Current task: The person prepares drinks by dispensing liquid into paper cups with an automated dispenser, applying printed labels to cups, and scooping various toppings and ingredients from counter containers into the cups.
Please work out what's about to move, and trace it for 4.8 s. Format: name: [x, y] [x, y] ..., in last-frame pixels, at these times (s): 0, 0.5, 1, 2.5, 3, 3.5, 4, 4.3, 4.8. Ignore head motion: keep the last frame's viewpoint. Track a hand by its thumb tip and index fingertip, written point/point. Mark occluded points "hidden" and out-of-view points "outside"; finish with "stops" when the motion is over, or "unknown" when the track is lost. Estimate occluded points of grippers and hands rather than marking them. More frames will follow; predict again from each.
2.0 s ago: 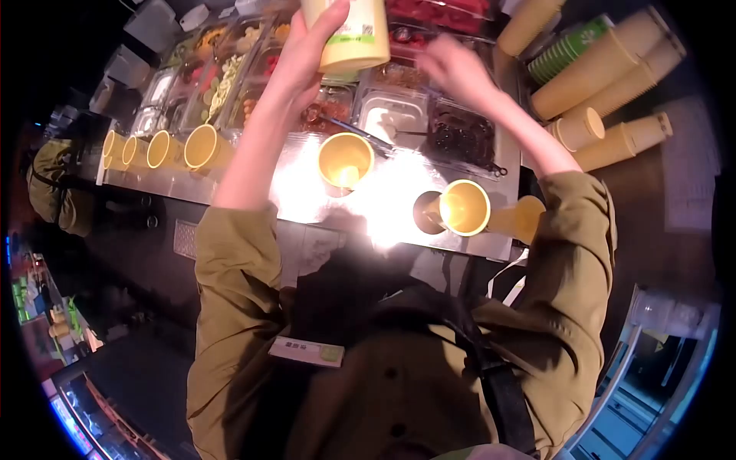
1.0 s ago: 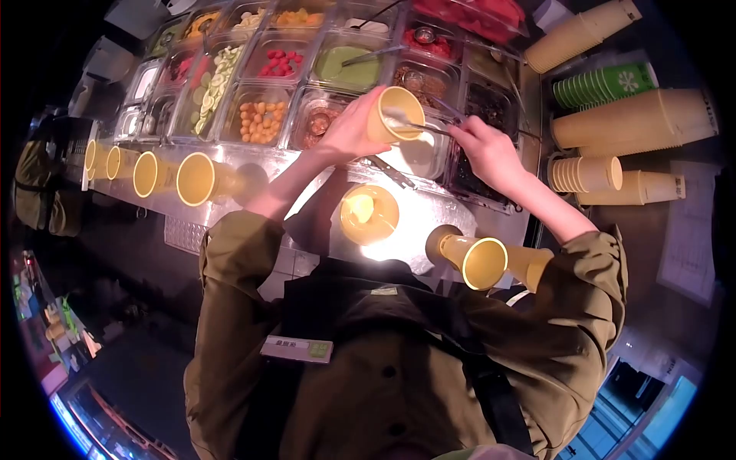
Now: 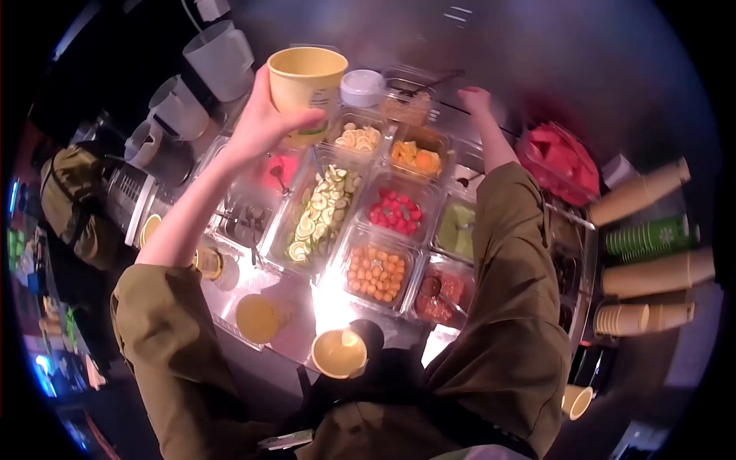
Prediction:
yellow paper cup: [306, 90] [356, 94] [375, 102] [102, 271] [197, 303] [225, 272] [223, 252] [226, 258] [129, 279]
long dark-handled spoon: [428, 85] [411, 86] [415, 88] [392, 103] [392, 103] [392, 103] [392, 103] [392, 103] hidden
perforated metal ladle: [239, 221] hidden hidden [183, 258] [205, 241] [220, 237] [181, 265] [212, 247] [213, 241]
left hand: [321, 114]/[294, 66] [364, 115]/[344, 75] [378, 120]/[364, 85] [114, 279]/[97, 257] [211, 319]/[190, 290] [234, 287]/[209, 257] [234, 273]/[208, 242] [239, 277]/[210, 254] [145, 277]/[126, 282]
right hand: [459, 91]/[463, 97] [424, 66]/[425, 72] [437, 79]/[433, 82] [231, 228]/[242, 233] [260, 220]/[267, 216] [279, 213]/[285, 217] [254, 237]/[244, 234] [271, 235]/[270, 243] [270, 223]/[274, 217]

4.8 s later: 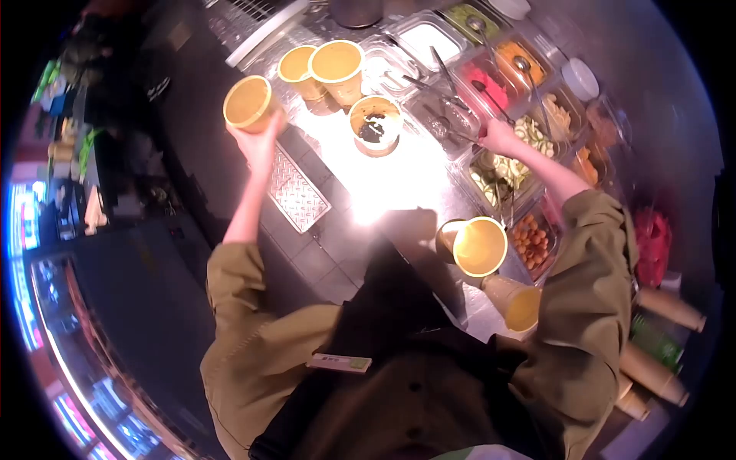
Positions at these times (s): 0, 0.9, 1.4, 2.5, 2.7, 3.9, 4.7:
yellow paper cup: [252, 106] [282, 65] hidden hidden hidden hidden hidden
printed order label: hidden hidden hidden [520, 448] [525, 448] [515, 450] [601, 449]
white label backing strip: hidden [504, 410] [504, 410] [528, 426] [531, 430] [540, 434] [534, 431]
left hand: [278, 112]/[234, 108] [293, 199]/[294, 219] [472, 363]/[458, 366] [529, 443]/[526, 444] [533, 443]/[531, 443] [527, 449]/[528, 449] [612, 456]/[612, 452]
right hand: [480, 140]/[482, 136] [669, 384]/[673, 375] [518, 434]/[519, 434] [521, 449]/[526, 445] [526, 450]/[532, 446] [526, 444]/[530, 443] [541, 427]/[542, 427]

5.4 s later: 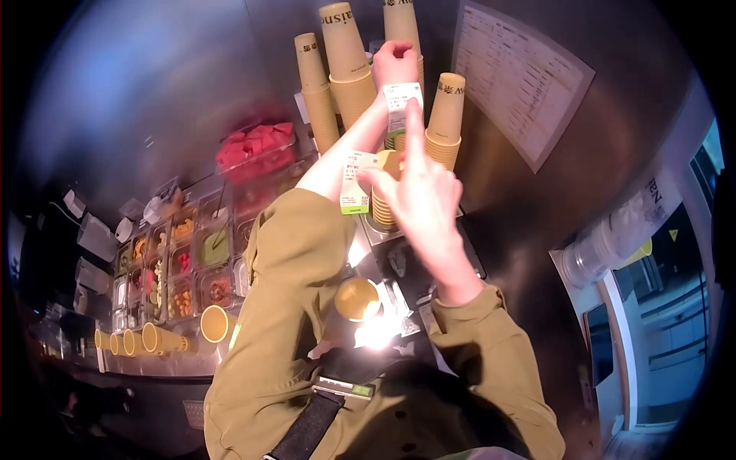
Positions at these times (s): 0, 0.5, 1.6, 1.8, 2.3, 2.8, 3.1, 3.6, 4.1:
yellow paper cup: [446, 108] [449, 106] [461, 56] [435, 18] [341, 117] [204, 303] [188, 375] [177, 384] [170, 375]
printed order label: [357, 184] [471, 131] [463, 146] [487, 118] [379, 153] [193, 353] [184, 406] hidden hidden
printed order label: [403, 112] [388, 135] [345, 111] [279, 182] [257, 374] outside [209, 450] [181, 438] [165, 426]
metal tongs: hidden hidden hidden hidden hidden hidden hidden [155, 314] [147, 298]
left hand: [409, 49]/[405, 44] [464, 63]/[457, 54] [460, 27]/[431, 13] [390, 15]/[403, 35] [280, 183]/[329, 179] [180, 371]/[201, 332] [179, 403]/[163, 370] [171, 383]/[159, 384] [158, 375]/[153, 373]
right hand: [375, 161]/[406, 133] [478, 144]/[484, 145] [467, 142]/[468, 143] [498, 120]/[501, 114] [364, 146]/[401, 133] [194, 381]/[187, 326] [147, 330]/[146, 315] [155, 306]/[160, 297] [152, 293]/[154, 286]

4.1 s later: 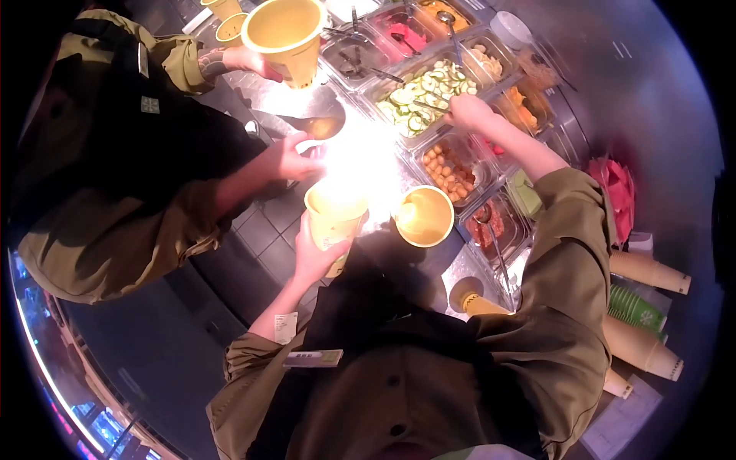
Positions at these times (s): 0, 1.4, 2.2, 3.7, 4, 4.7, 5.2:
yellow paper cup: [335, 216] [384, 131] [374, 141] [415, 210] stops
printed order label: [285, 328] [301, 243] [301, 244] [495, 443] [541, 426] [578, 407] [570, 411]
metal tongs: [431, 107] [458, 48] [458, 48] hidden hidden hidden hidden
left hand: [347, 242]/[325, 207] [378, 159]/[366, 115] [377, 158]/[361, 122] unknown
right hand: [448, 118]/[457, 114] [473, 165]/[478, 164] [470, 167]/[477, 168] [503, 452]/[509, 432] outside [584, 409]/[581, 410] [569, 413]/[571, 415]

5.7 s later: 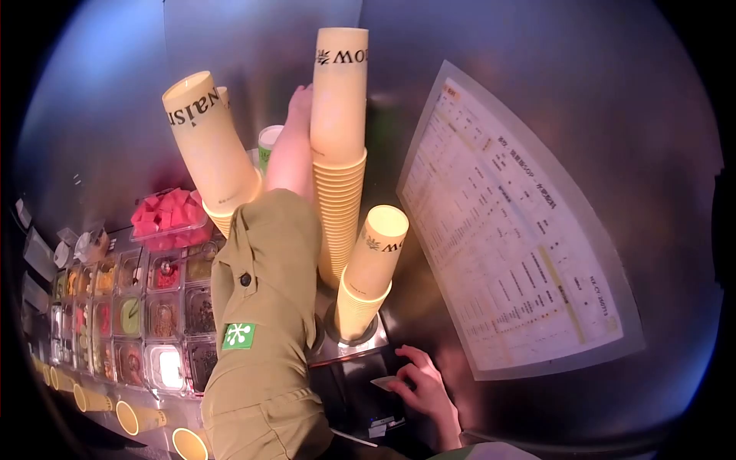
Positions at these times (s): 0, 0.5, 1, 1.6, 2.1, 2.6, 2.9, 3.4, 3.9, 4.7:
printed order label: [385, 382] [382, 384] [366, 404] hidden hidden hidden hidden hidden hidden hidden
clear plastic tub: hidden [328, 14] hidden hidden hidden outside [334, 449] [318, 415] stops
left hand: [326, 100]/[320, 99] [311, 23]/[305, 20] unknown
right hand: [389, 384]/[403, 378] [388, 385]/[400, 379] [379, 408]/[384, 400] unknown

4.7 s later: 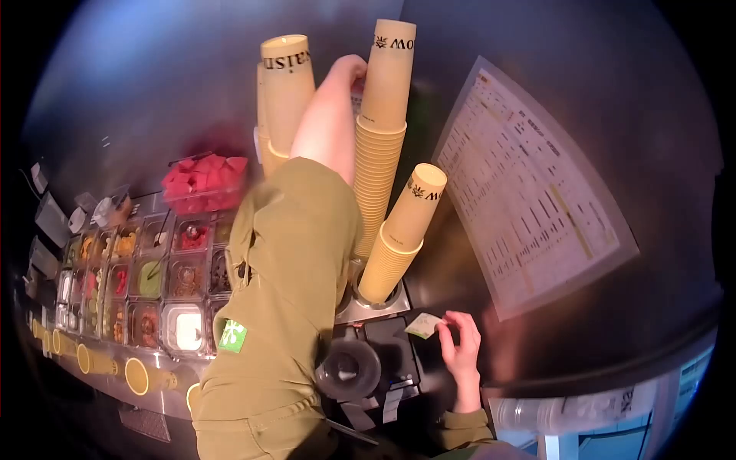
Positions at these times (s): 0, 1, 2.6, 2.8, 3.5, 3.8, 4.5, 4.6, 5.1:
yellow paper cup: [210, 414] [210, 414] [210, 414] [210, 414] [210, 414] [210, 414] [202, 410] [205, 407] [107, 398]
printed order label: [422, 325] [429, 325] hidden outside hidden hidden hidden hidden hidden
clear plastic tub: hidden [375, 11] hidden outside [405, 373] [390, 372] stops
left hand: [360, 76]/[348, 75] outside unknown

